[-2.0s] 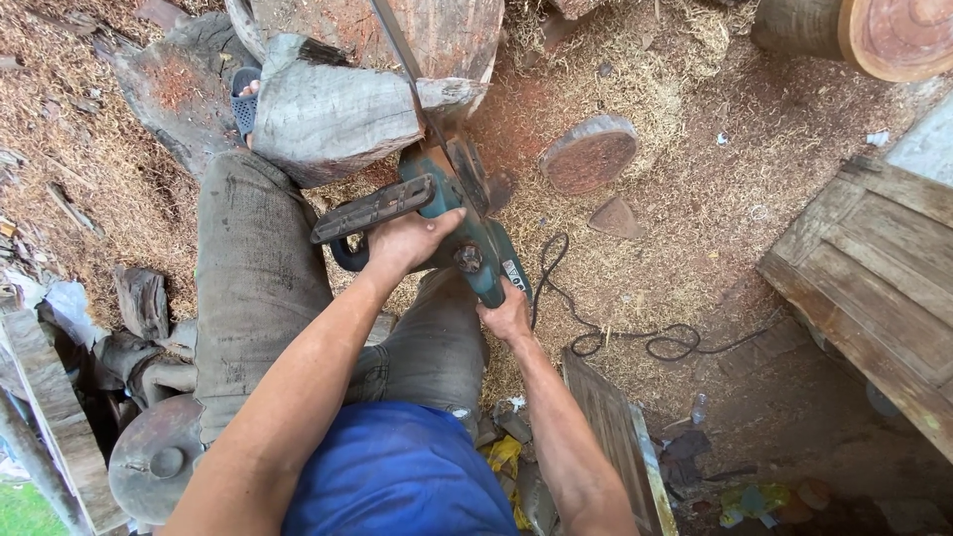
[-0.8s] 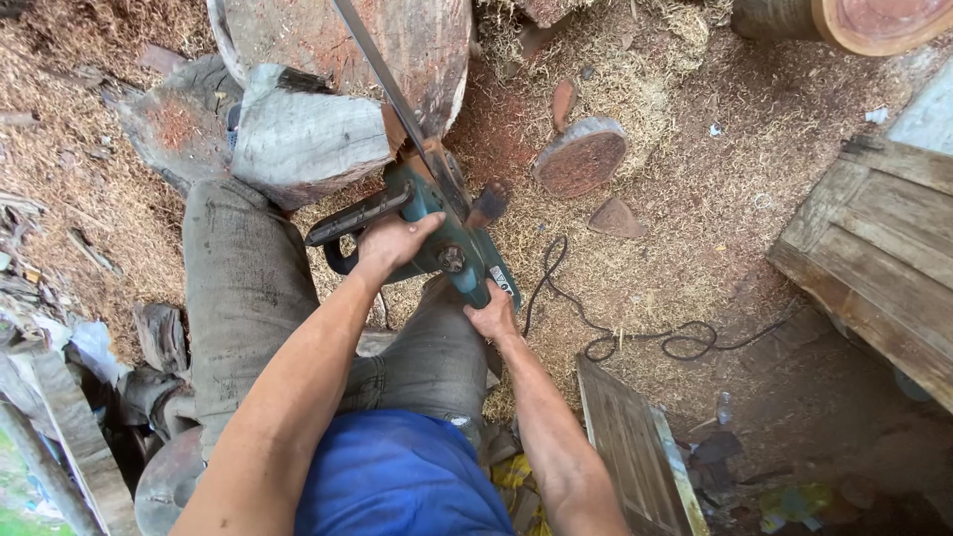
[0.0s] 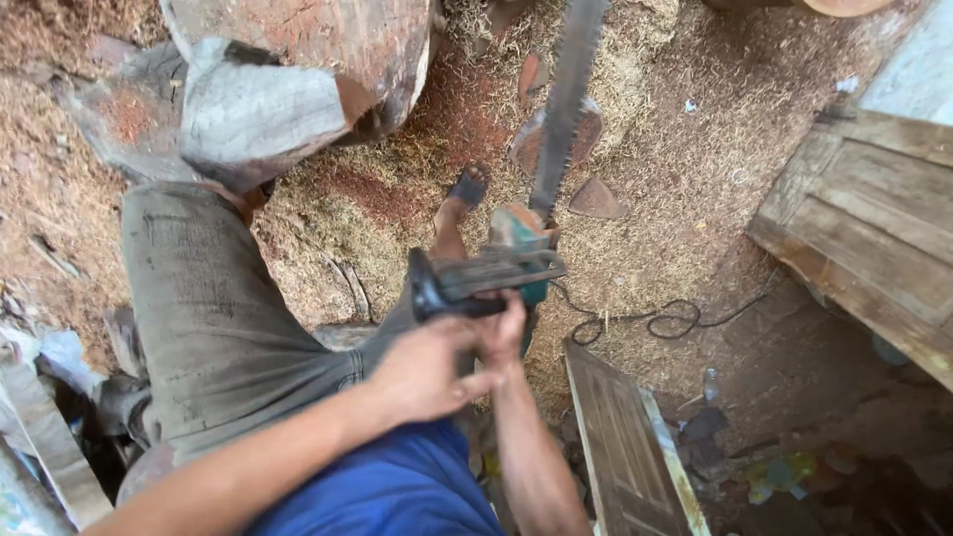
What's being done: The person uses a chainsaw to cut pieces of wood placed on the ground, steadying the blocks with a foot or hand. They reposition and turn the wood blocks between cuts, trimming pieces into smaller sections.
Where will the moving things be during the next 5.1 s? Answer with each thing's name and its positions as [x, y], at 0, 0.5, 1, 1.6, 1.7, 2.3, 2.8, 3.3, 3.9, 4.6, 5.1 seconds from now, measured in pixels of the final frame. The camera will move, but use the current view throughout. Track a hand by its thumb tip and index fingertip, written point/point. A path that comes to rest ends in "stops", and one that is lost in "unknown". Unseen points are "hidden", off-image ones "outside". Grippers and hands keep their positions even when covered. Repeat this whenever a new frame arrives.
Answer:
teal electric chainsaw: [521, 238] [568, 289] [515, 177] [376, 28] [370, 26] [368, 66] [368, 66] [368, 66] [368, 66] [390, 68] [485, 91]
wood block with drawn circle: [268, 116] [282, 118] [209, 66] [204, 65] [203, 67] [249, 154] [170, 259] [183, 294] [197, 282] [241, 265] [224, 162]
left hand: [489, 351]/[467, 296] [296, 191]/[234, 98] [146, 111]/[150, 91] [149, 123]/[176, 118] [147, 123]/[170, 115] [219, 215]/[239, 209] [192, 338]/[204, 301] [151, 335]/[196, 299] [31, 433]/[135, 324] [186, 346]/[159, 286] [190, 252]/[147, 204]
right hand: [508, 290]/[492, 288] [565, 314]/[560, 324] [520, 217]/[518, 226] [356, 77]/[354, 83] [351, 74]/[348, 81] [340, 157]/[371, 147] [142, 313]/[207, 209] [138, 411]/[39, 286] [124, 185]/[140, 196] [342, 151]/[362, 145] [500, 116]/[491, 131]

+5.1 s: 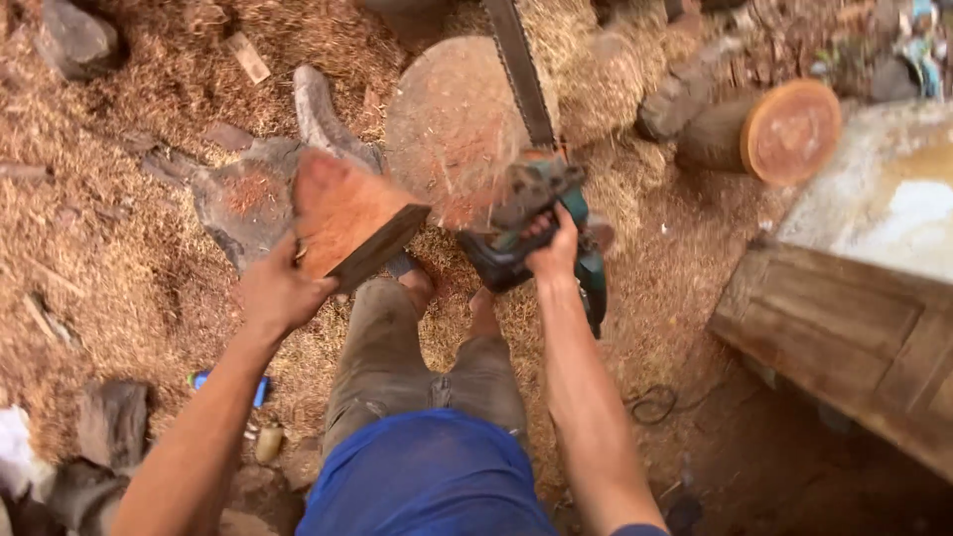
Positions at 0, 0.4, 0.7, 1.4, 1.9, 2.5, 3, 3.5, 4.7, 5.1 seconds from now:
teal electric chainsaw: [548, 194] [620, 343] [602, 364] [597, 340] [587, 323] [552, 305] [565, 323] [569, 321] [561, 249] [527, 264]
wood block with drawn circle: [354, 219] [494, 183] [463, 168] [446, 176] [423, 193] [442, 227] [440, 173] [436, 175] [431, 186] [431, 186]
left hand: [337, 281]/[305, 241] [455, 223]/[443, 169] [426, 201]/[405, 152] [432, 188]/[366, 125] [386, 210]/[380, 197] [416, 270]/[402, 248] [425, 225]/[401, 216] [398, 206]/[360, 171] [596, 262]/[573, 266] [553, 294]/[523, 288]
right hand: [559, 210]/[553, 219] [623, 372]/[612, 367] [596, 380]/[593, 389] [594, 365]/[594, 372] [587, 354]/[586, 361] [560, 332]/[558, 338] [569, 348]/[565, 357] [573, 346]/[572, 354] [538, 311]/[531, 305] [548, 363]/[578, 329]

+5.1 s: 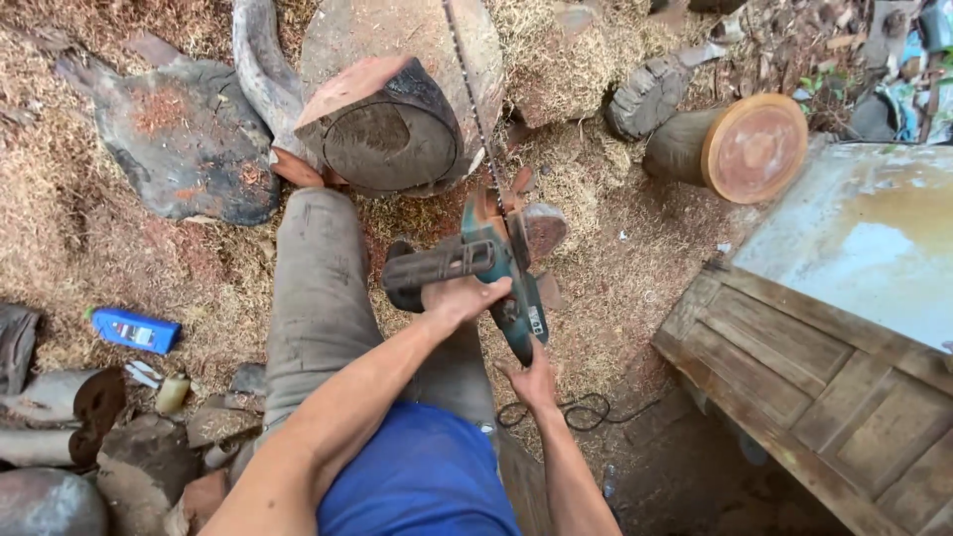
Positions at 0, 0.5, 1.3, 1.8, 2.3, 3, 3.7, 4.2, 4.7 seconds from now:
teal electric chainsaw: [491, 246] [481, 234] [471, 222] [467, 217] [464, 218] [462, 221] [461, 225] stops
left hand: [509, 283]/[480, 271] [503, 269]/[477, 263] [491, 263]/[469, 259] [491, 259]/[465, 257] [489, 255]/[465, 256] [490, 259]/[466, 255] [489, 261]/[465, 259] stops
right hand: [494, 355]/[535, 326] [494, 328]/[502, 313] [492, 319]/[499, 307] [492, 316]/[498, 304] [489, 316]/[496, 303] [482, 316]/[491, 303] [485, 321]/[491, 307] stops

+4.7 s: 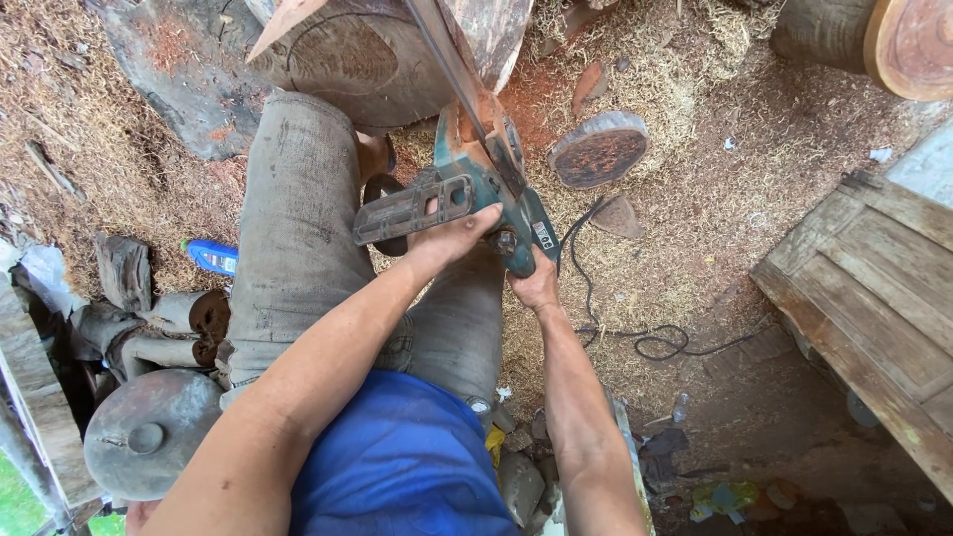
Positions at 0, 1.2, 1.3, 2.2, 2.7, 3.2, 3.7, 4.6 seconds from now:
teal electric chainsaw: [478, 164] [471, 165] [470, 165] [471, 165] [476, 171] [474, 175] [474, 178] [474, 186]
left hand: [499, 212]/[482, 203] [488, 207]/[465, 192] [488, 206]/[464, 190] [493, 207]/[470, 196] [498, 211]/[480, 208] [498, 214]/[484, 215] [498, 217]/[488, 219] [500, 222]/[484, 228]

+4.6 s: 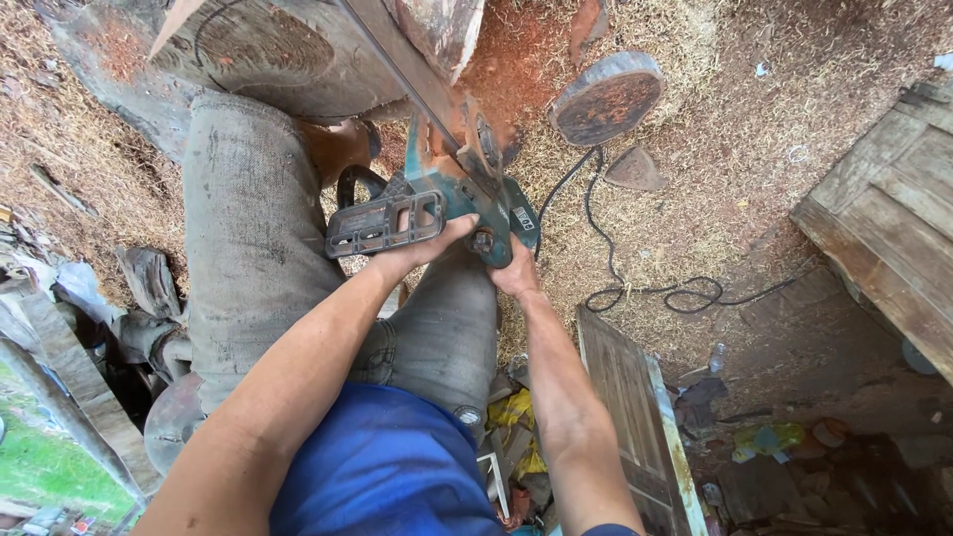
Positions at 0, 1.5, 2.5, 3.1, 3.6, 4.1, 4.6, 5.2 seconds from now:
teal electric chainsaw: [451, 179] [460, 167] [498, 223] [528, 231] [515, 218] [510, 212] [517, 209] [527, 226]
wood block with drawn circle: [274, 45] [274, 45] [274, 45] outside [237, 7] outside outside outside
left hand: [475, 221]/[462, 225] [475, 211]/[464, 198] [497, 323]/[486, 290] outside outside [142, 14]/[181, 0] [206, 75]/[213, 67] [276, 51]/outside
right hand: [487, 261]/[493, 230] [485, 273]/[490, 248] [518, 274]/[478, 246] [535, 272]/[520, 277] [524, 258]/[508, 265] [524, 252]/[507, 262] [533, 251]/[513, 256] [532, 262]/[515, 275]

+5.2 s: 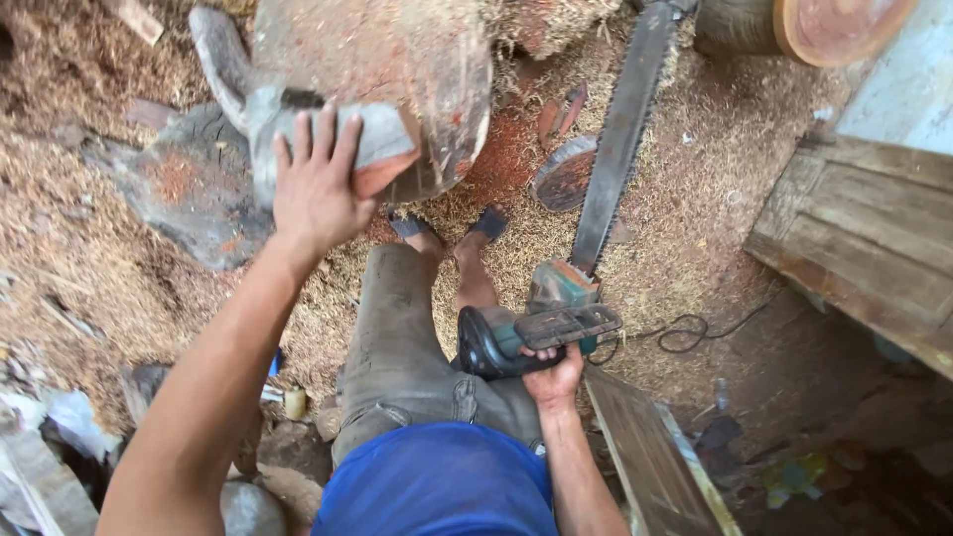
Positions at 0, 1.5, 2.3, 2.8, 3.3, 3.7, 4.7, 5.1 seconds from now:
teal electric chainsaw: [561, 298] [581, 301] [566, 286] [553, 283] [545, 283] [540, 295] [517, 283] [493, 236]
wood block with drawn circle: [331, 146] [362, 133] [363, 157] [359, 143] [336, 129] [318, 132] [375, 149] [375, 149]
left hand: [368, 203]/[355, 117] [339, 91]/[279, 50] [245, 170]/[287, 184] [359, 198]/[303, 120] [367, 195]/[348, 154] [360, 208]/[357, 158] [542, 311]/[537, 312] [518, 272]/[469, 268]
right hand: [571, 327]/[561, 340] [586, 328]/[579, 338] [572, 313]/[570, 325] [565, 310]/[555, 319] [567, 312]/[550, 315] [558, 331]/[541, 323] [482, 345]/[476, 337] [538, 363]/[578, 318]

